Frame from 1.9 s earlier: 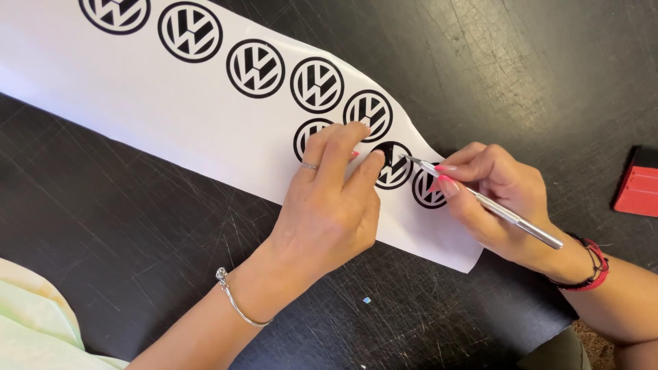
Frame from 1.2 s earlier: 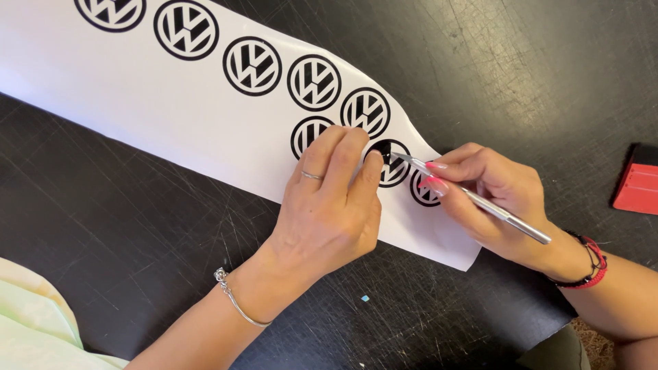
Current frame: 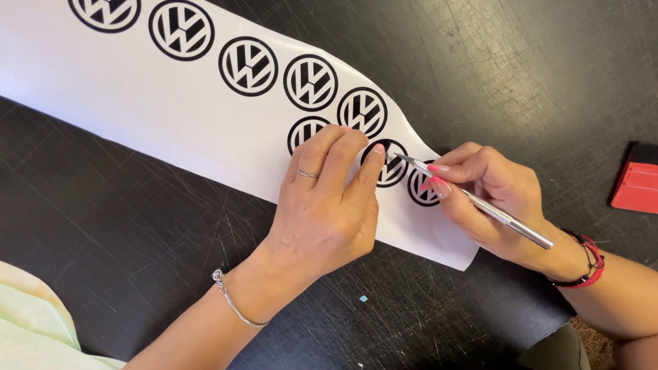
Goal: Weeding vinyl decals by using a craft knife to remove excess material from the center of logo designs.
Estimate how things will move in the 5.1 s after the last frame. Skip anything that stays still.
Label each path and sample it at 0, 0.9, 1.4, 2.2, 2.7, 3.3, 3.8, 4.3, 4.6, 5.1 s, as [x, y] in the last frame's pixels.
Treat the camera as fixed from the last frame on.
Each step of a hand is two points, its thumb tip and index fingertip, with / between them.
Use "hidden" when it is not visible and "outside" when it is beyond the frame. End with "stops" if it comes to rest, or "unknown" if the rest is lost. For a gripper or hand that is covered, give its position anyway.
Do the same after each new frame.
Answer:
silver craft knife: [474, 200] [472, 201] [471, 201] [466, 203] [461, 203] stops
left hand: [364, 169]/[378, 151] [376, 164]/[379, 156] [378, 165]/[382, 154] [377, 176]/[366, 168] [367, 172]/[360, 158] [374, 190]/[379, 141] [335, 153]/[374, 130] [366, 158]/[366, 160] [362, 156]/[363, 160] [348, 152]/[353, 159]
right hand: [437, 185]/[443, 180] [435, 187]/[441, 183] [433, 187]/[439, 182] [432, 188]/[436, 185] [434, 194]/[428, 179] stops

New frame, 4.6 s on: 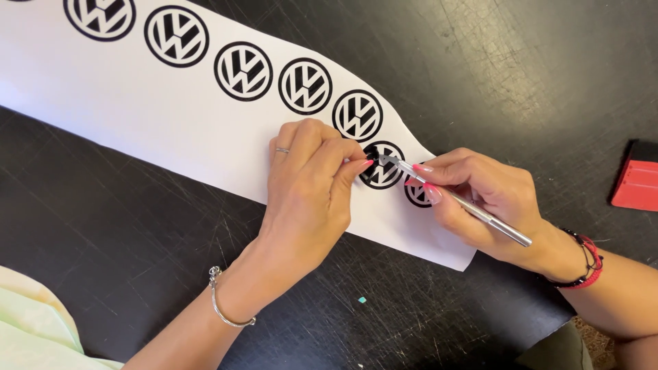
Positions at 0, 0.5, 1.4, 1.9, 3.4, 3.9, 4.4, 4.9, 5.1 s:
silver craft knife: [456, 200] [457, 200] [448, 210] [446, 210] [447, 208] [447, 209] [491, 169] [520, 145] [520, 149]
black vinyl scrap: [369, 161] [365, 162] [364, 161] [363, 160] [347, 149] [345, 100] [407, 138] [443, 161] [450, 161]
left hand: [358, 157]/[359, 161] [343, 153]/[349, 160] [346, 150]/[350, 152] [342, 148]/[347, 148] [322, 138]/[319, 114] [333, 156]/[298, 122] [336, 199]/[370, 184] [385, 209]/[395, 208] [376, 214]/[395, 195]
right hand: [431, 191]/[427, 179] [432, 194]/[427, 180] [422, 206]/[412, 196] [423, 205]/[409, 192] [425, 203]/[412, 191] [425, 202]/[411, 187] [473, 157]/[459, 147] [488, 166]/[470, 119] [471, 157]/[481, 137]

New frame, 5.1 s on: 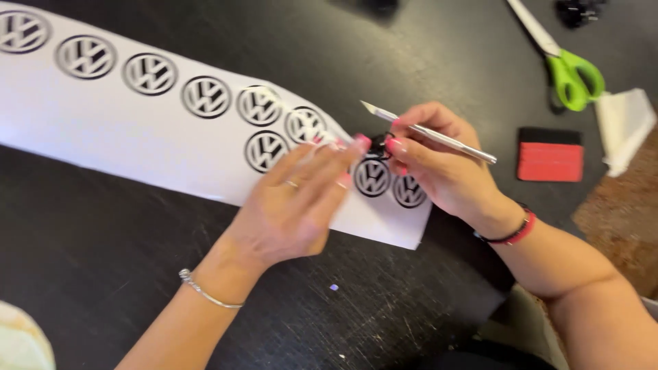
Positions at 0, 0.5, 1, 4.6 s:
silver craft knife: [429, 133] [611, 3] [506, 25] hidden
white sheet of VW logo decals: [180, 132] [128, 123] [152, 116] [302, 186]
left hand: [328, 194]/[341, 176] [273, 164]/[268, 116] [318, 155]/[292, 115] [357, 302]/[324, 283]
right hand: [397, 144]/[401, 128] outside [467, 102]/[465, 86] outside

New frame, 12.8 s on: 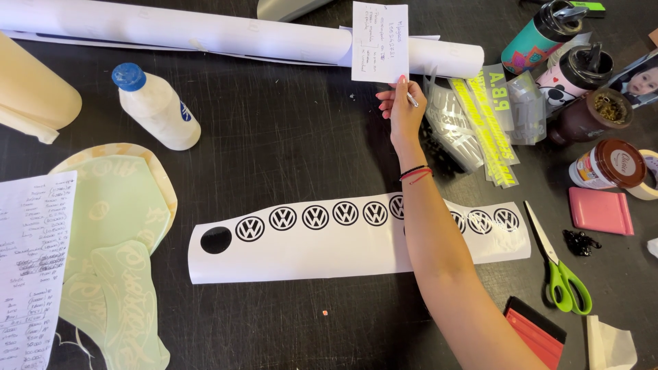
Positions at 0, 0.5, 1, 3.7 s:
right hand: [404, 77]/[391, 85] [401, 77]/[388, 88] [398, 74]/[385, 85] outside

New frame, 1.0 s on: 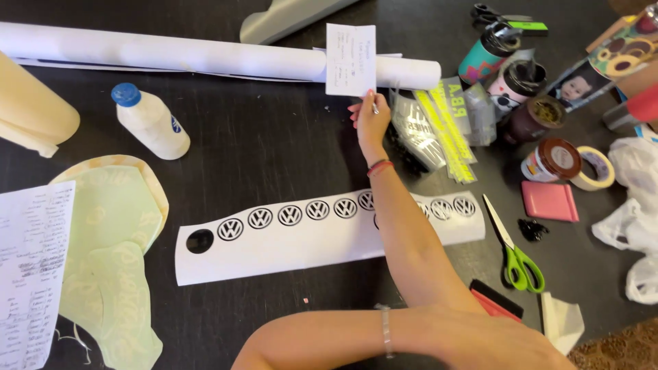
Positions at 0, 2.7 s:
left hand: outside [246, 367]/outside
right hand: [371, 91]/[360, 101] outside/[310, 1]

